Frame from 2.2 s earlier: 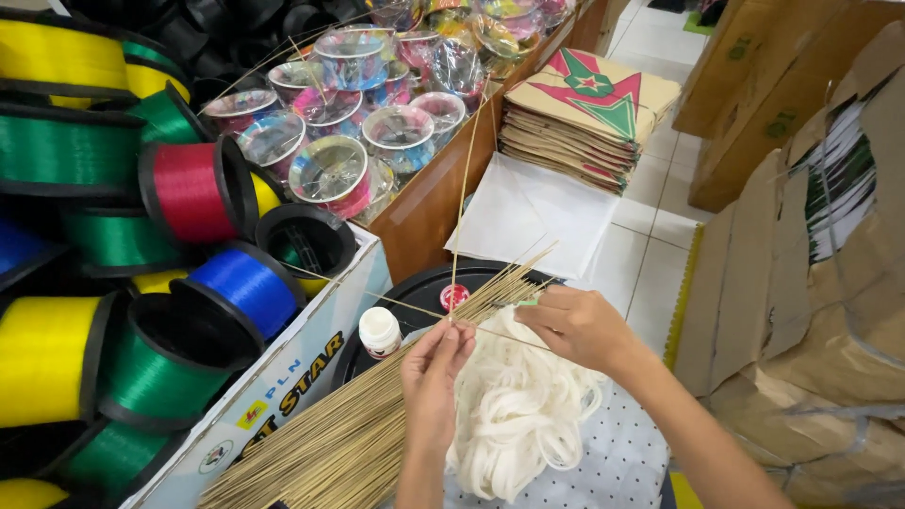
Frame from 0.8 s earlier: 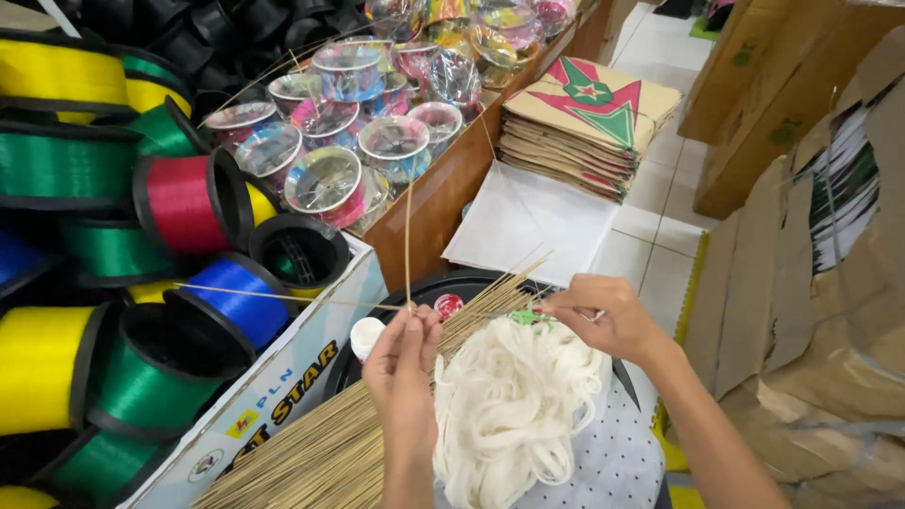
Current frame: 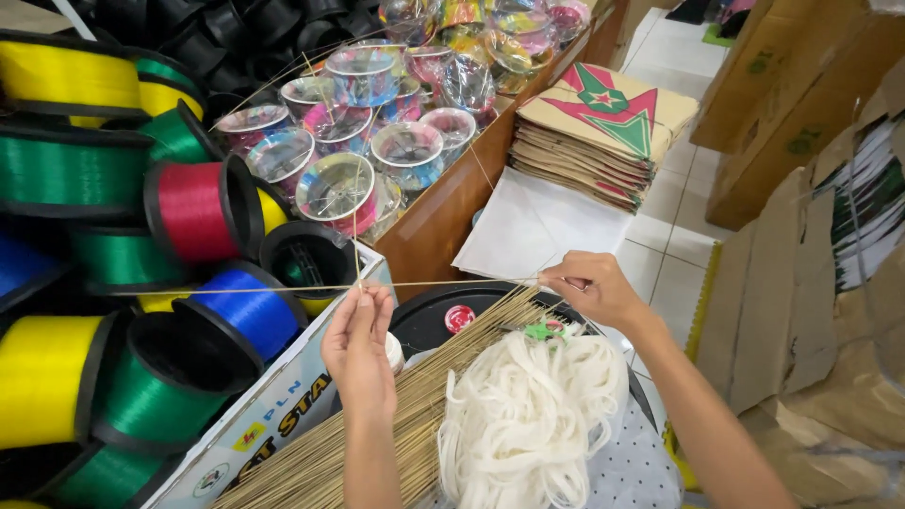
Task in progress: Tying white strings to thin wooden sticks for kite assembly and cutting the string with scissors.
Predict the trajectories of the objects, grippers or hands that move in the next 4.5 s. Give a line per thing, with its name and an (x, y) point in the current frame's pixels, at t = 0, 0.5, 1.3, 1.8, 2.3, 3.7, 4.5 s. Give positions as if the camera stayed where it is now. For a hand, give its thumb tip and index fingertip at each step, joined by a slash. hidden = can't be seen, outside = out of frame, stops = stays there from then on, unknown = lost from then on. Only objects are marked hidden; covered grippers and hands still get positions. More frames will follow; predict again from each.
crossed wooden stick kite frame with string: (359, 286) (354, 309) (350, 305) (354, 306) (341, 304) (342, 297) (333, 294)
left hand: (368, 301)/(363, 283) (357, 321)/(359, 305) (516, 290)/(515, 271) (518, 275)/(522, 274) (522, 264)/(528, 263) (539, 258)/(549, 258) (548, 256)/(555, 258)
right hand: (546, 280)/(538, 275) (534, 273)/(527, 274) (530, 272)/(521, 268) (532, 272)/(526, 270) (542, 263)/(539, 263) (548, 264)/(547, 263) (549, 262)/(548, 262)

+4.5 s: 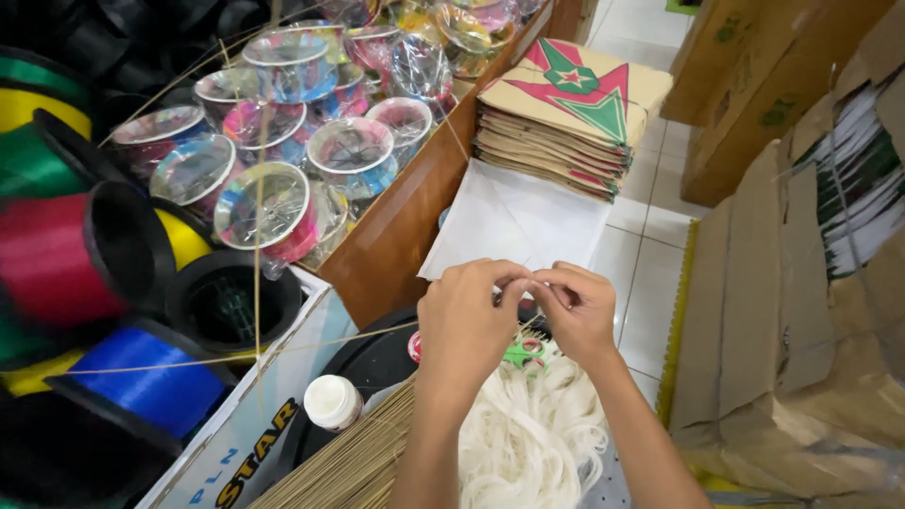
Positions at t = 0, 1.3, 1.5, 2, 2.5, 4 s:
crossed wooden stick kite frame with string: (257, 355) (233, 383) (222, 425) (284, 454) (295, 452) (302, 440)
left hand: (523, 285)/(532, 285) (535, 287)/(537, 299) (521, 297)/(526, 308) (519, 290)/(524, 294) (502, 293)/(510, 288) (519, 307)/(527, 299)
right hand: (525, 282)/(524, 283) (534, 285)/(530, 285) (531, 285)/(527, 286) (516, 289)/(515, 288) (511, 294)/(510, 291) (535, 288)/(528, 287)

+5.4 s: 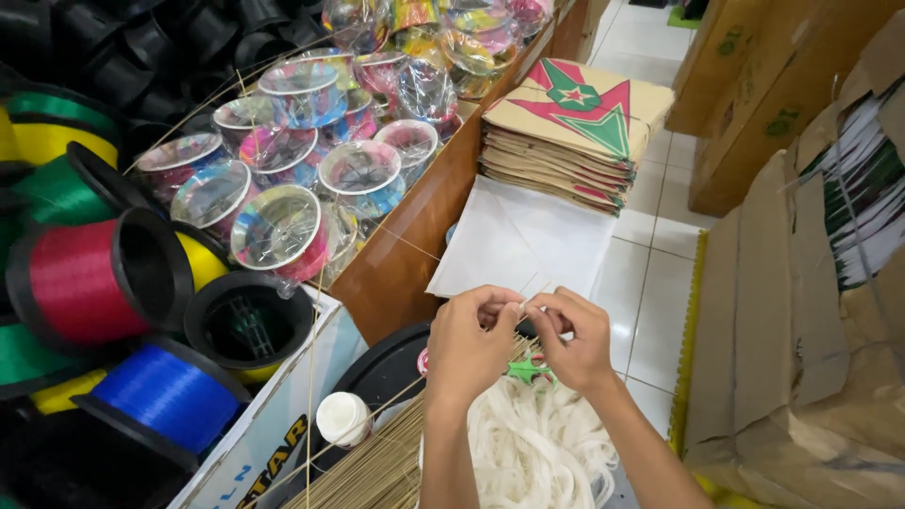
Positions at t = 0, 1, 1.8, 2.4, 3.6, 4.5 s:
left hand: (513, 313)/(522, 307) (512, 311)/(521, 303) (531, 311)/(540, 303) (516, 304)/(525, 297) stops
right hand: (528, 309)/(528, 310) (531, 320)/(528, 327) (535, 305)/(531, 311) (561, 318)/(558, 317) (536, 302)/(560, 290) (528, 309)/(531, 292)

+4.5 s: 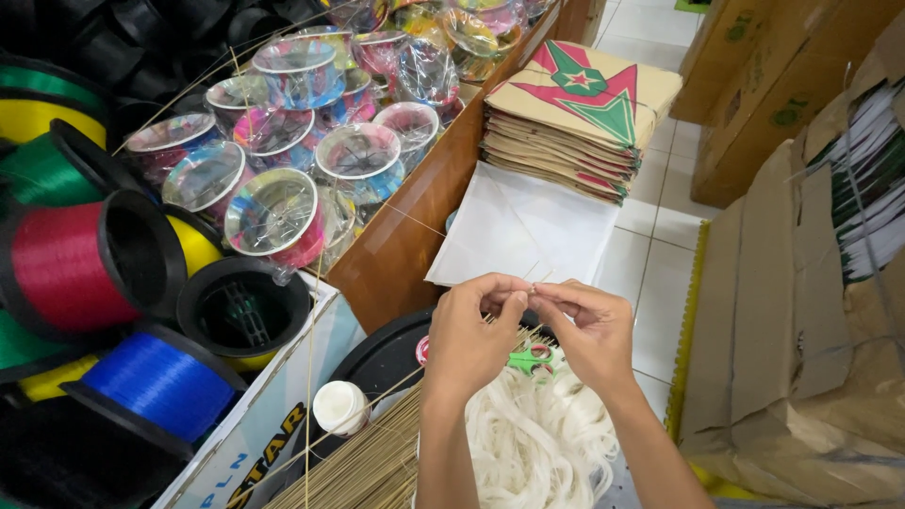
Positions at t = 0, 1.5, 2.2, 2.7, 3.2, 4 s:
left hand: (523, 299)/(532, 292) (499, 291)/(511, 283) (518, 304)/(529, 298) stops
right hand: (531, 302)/(534, 284) (576, 293)/(559, 297) (547, 289)/(549, 274) (536, 295)/(557, 295) (527, 304)/(548, 303) (530, 304)/(540, 319)

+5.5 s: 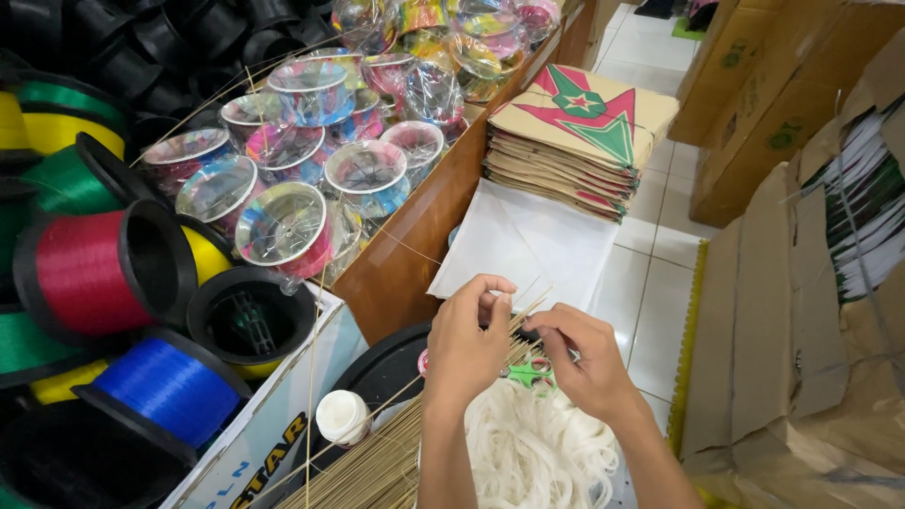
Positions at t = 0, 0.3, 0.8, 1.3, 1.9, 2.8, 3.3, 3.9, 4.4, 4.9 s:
crossed wooden stick kite frame with string: (308, 461) (304, 463) (300, 464) (301, 463) (280, 476) outside (249, 508) outside outside outside
green-handled scissors: (522, 373) (522, 373) (522, 373) (522, 373) (522, 373) (522, 373) (522, 373) (521, 370) (519, 360) (526, 343)
left hand: (502, 301)/(514, 297) (492, 297)/(506, 295) (489, 294)/(501, 293) (489, 297)/(506, 296) (504, 310)/(518, 312) (501, 327)/(513, 339) (480, 313)/(484, 332) (468, 305)/(475, 319) (492, 317)/(473, 310) (475, 319)/(457, 326)
right hand: (540, 324)/(519, 328) (546, 331)/(525, 343) (541, 337)/(523, 357) (538, 344)/(519, 363) (598, 307)/(579, 306) (579, 297)/(561, 302) (591, 316)/(581, 326) (548, 382)/(545, 365) (539, 355)/(546, 354) (546, 345)/(555, 337)

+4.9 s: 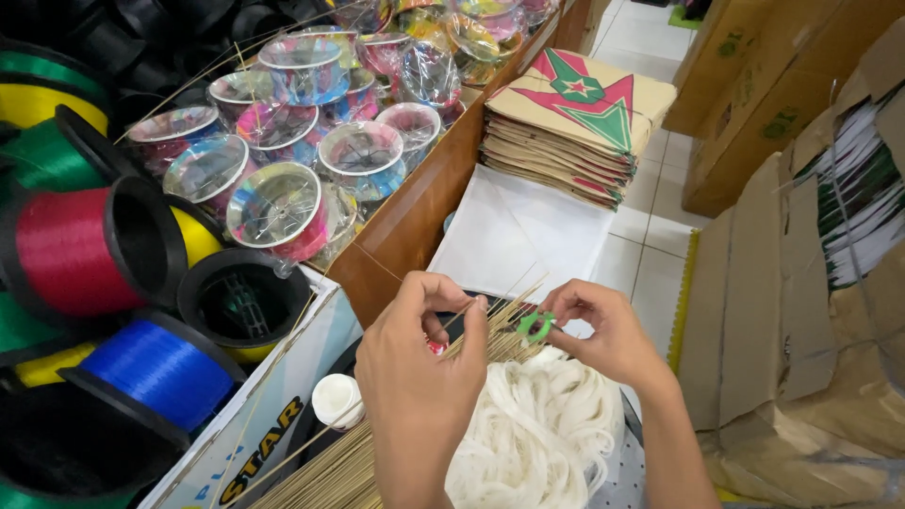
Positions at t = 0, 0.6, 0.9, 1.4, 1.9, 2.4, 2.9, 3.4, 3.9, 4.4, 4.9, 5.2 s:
green-handled scissors: (530, 328) (578, 319) (585, 321) (580, 290) (586, 290) (598, 305) (606, 304) (586, 325) (573, 299) (564, 276) (553, 284) (546, 287)
left hand: (479, 304)/(461, 311) (472, 312)/(467, 315) (472, 312)/(470, 325) (474, 313)/(474, 313) (473, 323)/(472, 330) (471, 325)/(475, 330) (473, 323)/(475, 331) (474, 327)/(478, 331) (479, 326)/(482, 328) (485, 324)/(465, 319) (487, 331)/(453, 315) (488, 333)/(451, 320)
right hand: (546, 332)/(555, 324) (591, 302)/(590, 291) (606, 307)/(595, 283) (596, 273)/(591, 246) (577, 319)/(587, 260) (645, 332)/(609, 246) (592, 269)/(557, 246) (544, 305)/(529, 303) (544, 268)/(542, 299) (601, 257)/(600, 240) (624, 286)/(616, 270) (608, 286)/(611, 279)

